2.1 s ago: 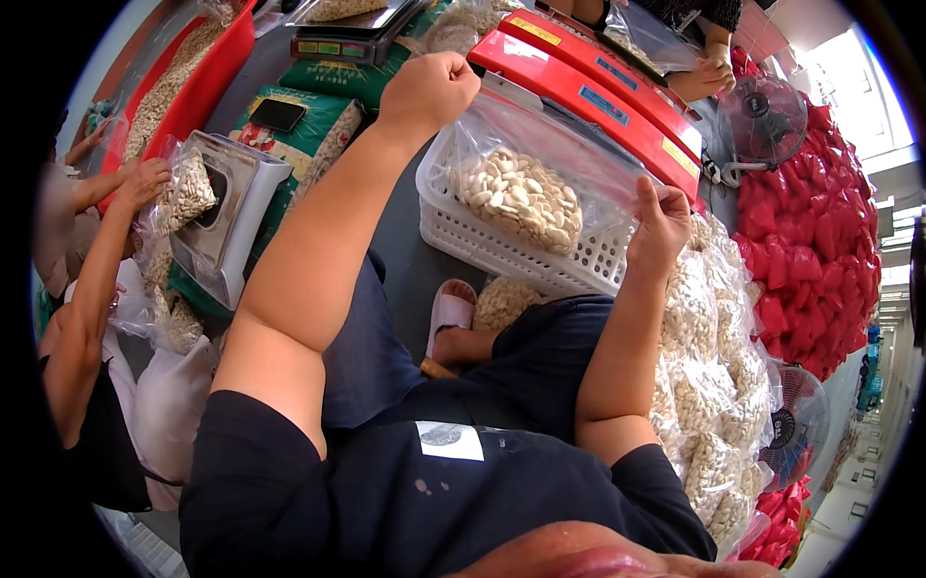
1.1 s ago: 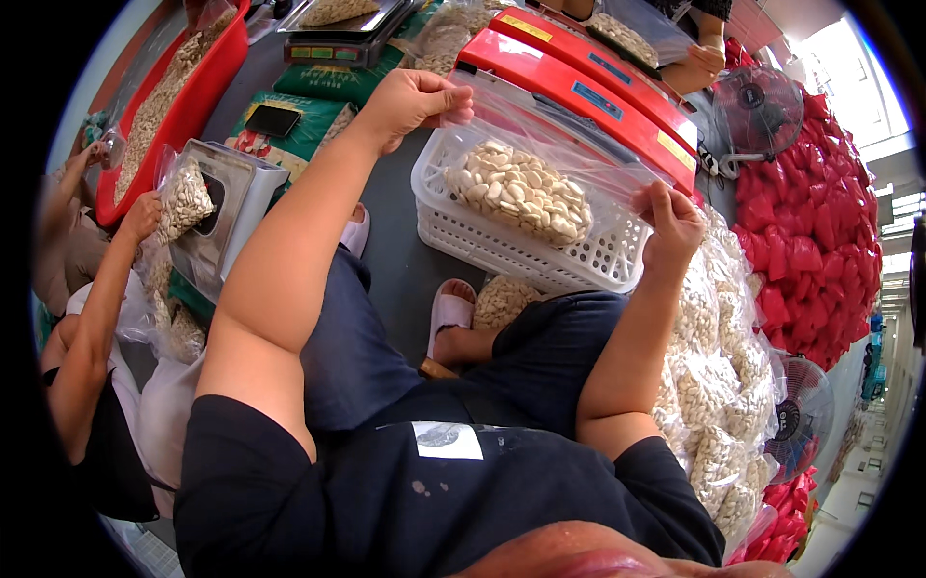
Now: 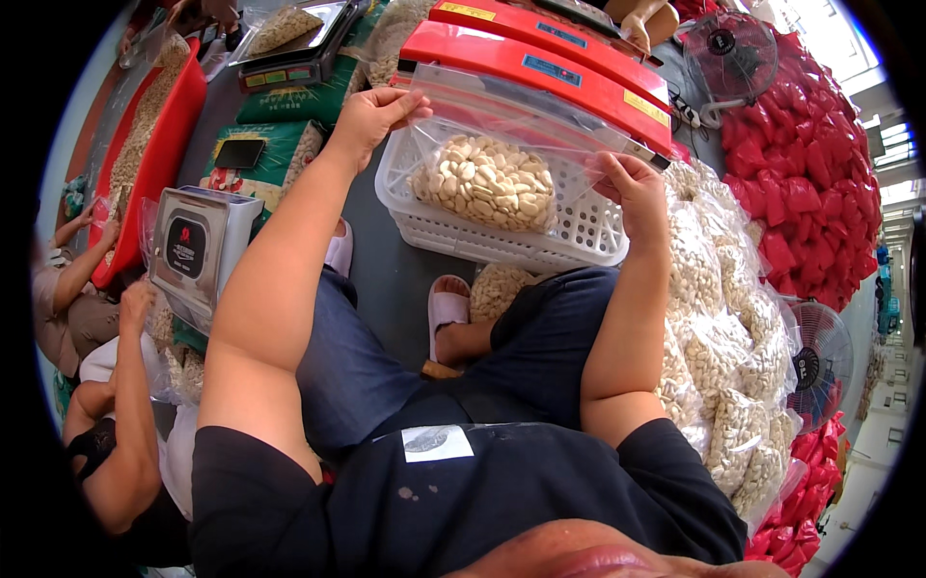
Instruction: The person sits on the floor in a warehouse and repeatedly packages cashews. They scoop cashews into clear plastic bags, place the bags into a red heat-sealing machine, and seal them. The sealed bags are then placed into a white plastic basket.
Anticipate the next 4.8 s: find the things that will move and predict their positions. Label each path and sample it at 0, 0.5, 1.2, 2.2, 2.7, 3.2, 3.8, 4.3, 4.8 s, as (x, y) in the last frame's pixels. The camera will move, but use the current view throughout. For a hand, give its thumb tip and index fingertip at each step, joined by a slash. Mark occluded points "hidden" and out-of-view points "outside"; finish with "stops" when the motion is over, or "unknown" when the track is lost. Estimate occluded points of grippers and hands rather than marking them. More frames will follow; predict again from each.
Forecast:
clear plastic bag of pale nuts: (489, 173) (499, 182) (502, 175) (496, 177) (497, 173) (494, 174) (503, 176) (508, 187) (788, 453)
red heat sealer's black-handled press bar: (527, 97) (527, 97) (527, 97) (527, 104) (522, 112) (520, 110) (547, 104) stops
left hand: (418, 94)/(422, 100) (430, 107)/(423, 118) (444, 103)/(441, 114) (445, 105)/(446, 110) (433, 99)/(436, 110) (428, 93)/(439, 107) (441, 110)/(437, 113) (398, 135)/(404, 138) (425, 104)/(435, 110)
right hand: (612, 153)/(598, 159) (619, 159)/(604, 171) (604, 160)/(593, 176) (556, 129)/(572, 110) (556, 139)/(564, 121) (549, 148)/(564, 121) (588, 183)/(591, 196) (569, 183)/(579, 208) (819, 523)/(810, 513)

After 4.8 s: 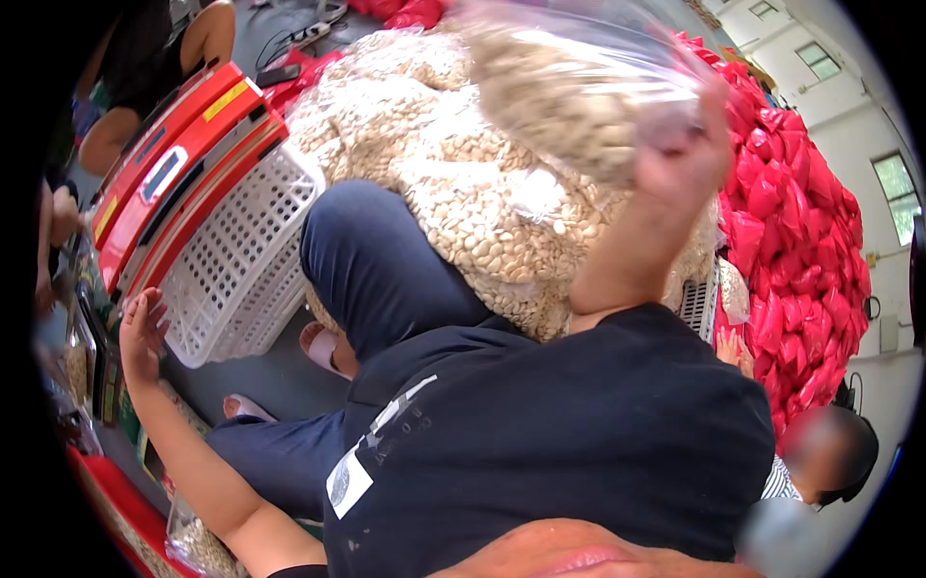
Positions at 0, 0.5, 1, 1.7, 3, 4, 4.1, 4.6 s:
clear plastic bag of pale nuts: hidden hidden hidden (319, 487) (212, 527) (164, 313) (163, 315) (187, 296)
left hand: (141, 298)/(150, 291) (167, 305)/(174, 304) (247, 519)/(244, 515) (336, 492)/(319, 511) (183, 539)/(181, 531) (183, 228)/(175, 221) (187, 226)/(177, 220) (157, 327)/(167, 308)
right hand: (718, 86)/(688, 92) (607, 110)/(595, 115) (325, 197)/(336, 197) (302, 190)/(322, 181) (205, 327)/(198, 318) (199, 246)/(184, 225) (195, 242)/(185, 227) (204, 232)/(206, 225)

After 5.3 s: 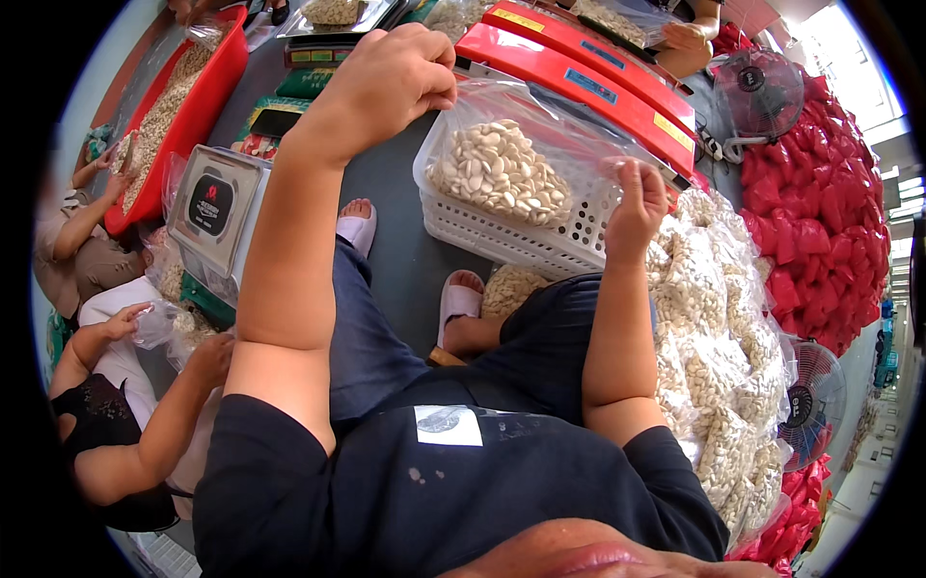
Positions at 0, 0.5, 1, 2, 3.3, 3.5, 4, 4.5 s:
clear plastic bag of pale nuts: (503, 163) (511, 172) (531, 181) (534, 183) (538, 182) (546, 181) (530, 187) (530, 182)
left hand: (443, 102)/(440, 93) (446, 126)/(469, 121) (451, 100)/(454, 103) (438, 93)/(451, 87) (475, 97)/(479, 107) (464, 82)/(468, 105) (496, 103)/(485, 123) (492, 112)/(489, 119)
right hand: (632, 164)/(621, 167) (620, 161)/(612, 160) (678, 175)/(669, 178) (684, 181)/(670, 185) (658, 180)/(649, 177) (666, 182)/(660, 183) (630, 178)/(630, 188) (633, 183)/(626, 187)

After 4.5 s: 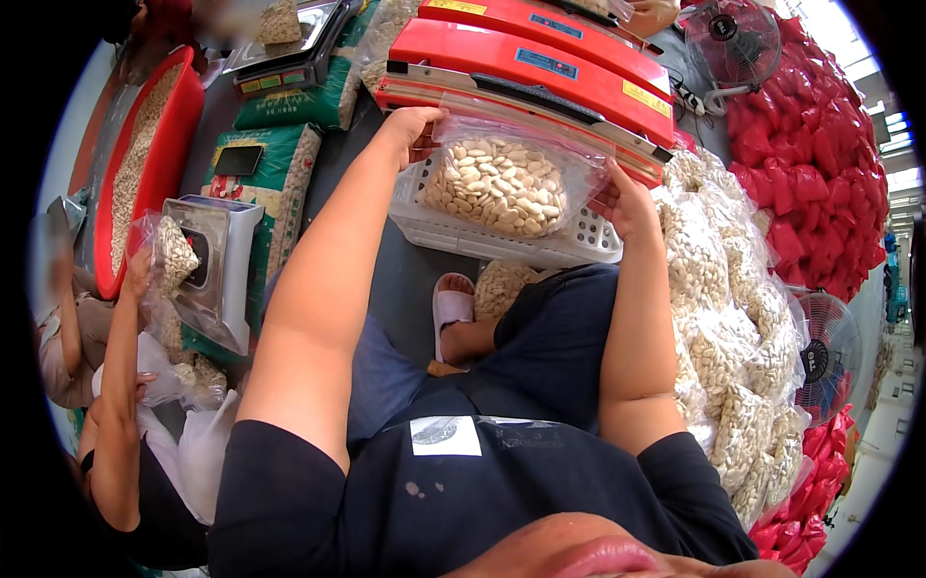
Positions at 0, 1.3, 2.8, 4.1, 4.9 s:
clear plastic bag of pale nuts: (499, 179) (507, 174) (499, 175) (584, 230) hidden
left hand: (447, 111)/(445, 119) (456, 107)/(457, 114) (434, 103)/(448, 112) (379, 107)/(379, 106) (430, 160)/(440, 141)
right hand: (611, 162)/(605, 167) (652, 158)/(639, 168) (546, 136)/(558, 109) (675, 215)/(659, 263) (770, 339)/(759, 332)

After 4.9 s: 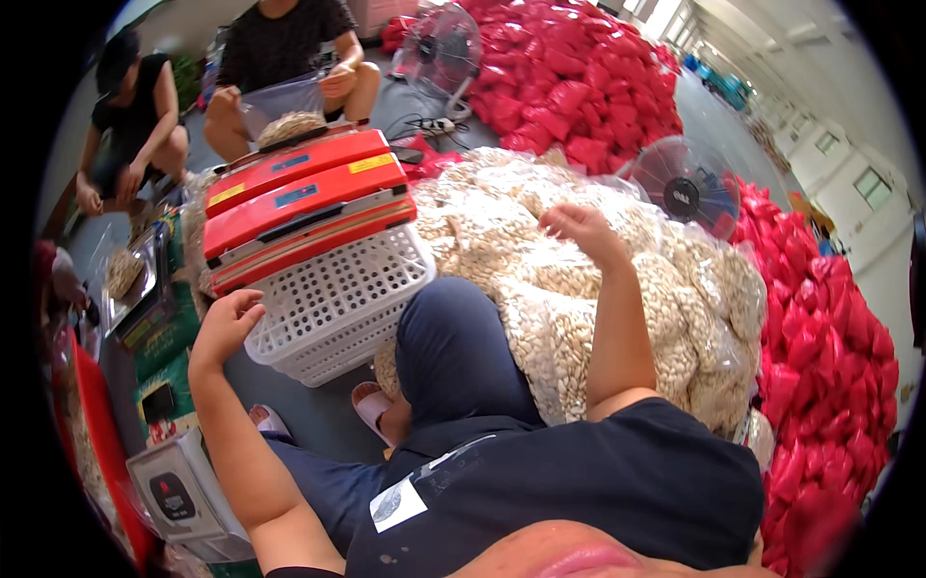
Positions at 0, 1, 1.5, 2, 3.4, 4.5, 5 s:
clear plastic bag of pale nuts: hidden hidden hidden hidden (334, 563) (245, 314) (288, 302)
right hand: (558, 217)/(550, 223) (441, 304)/(451, 300) (396, 295)/(404, 291) (391, 286)/(402, 282) (406, 276)/(417, 278) (280, 327)/(261, 284) (323, 246)/(324, 242)

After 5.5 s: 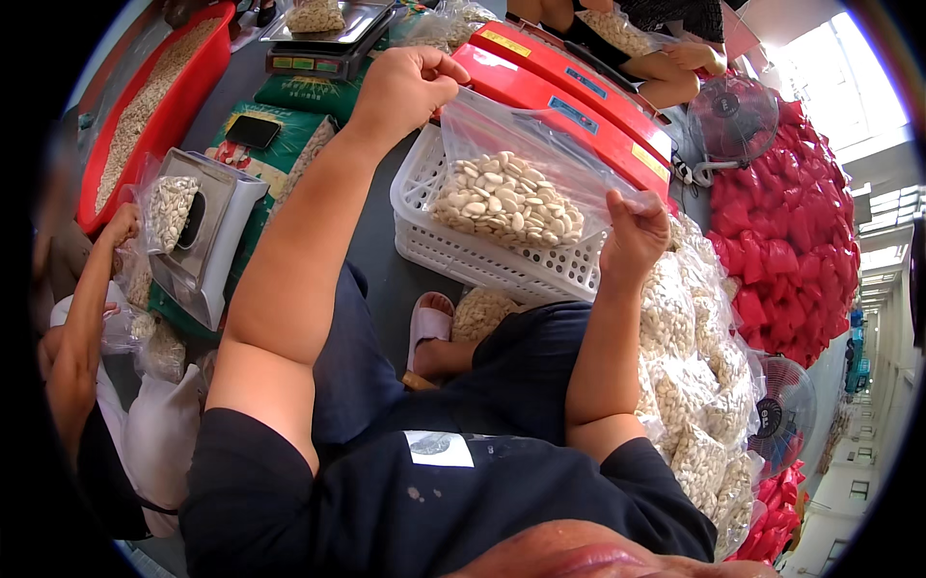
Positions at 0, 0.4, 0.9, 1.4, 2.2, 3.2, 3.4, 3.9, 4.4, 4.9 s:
clear plastic bag of pale nuts: (512, 189) (513, 203) (517, 204) (504, 201) (513, 207) (506, 215) stops
left hand: (447, 87)/(459, 78) (475, 106)/(471, 91) (533, 151)/(524, 133) (461, 129)/(460, 126) (443, 128)/(445, 144) (453, 112)/(451, 135) (463, 125)/(460, 145) (470, 121)/(468, 133) (469, 131)/(467, 136) (473, 131)/(471, 139)
right hand: (610, 194)/(629, 207) (597, 200)/(611, 202) (609, 201)/(619, 201) (619, 216)/(633, 186) (640, 200)/(635, 206) (613, 202)/(603, 218) (603, 206)/(598, 222) (603, 206)/(595, 211) (604, 202)/(598, 208) (568, 166)/(589, 150)

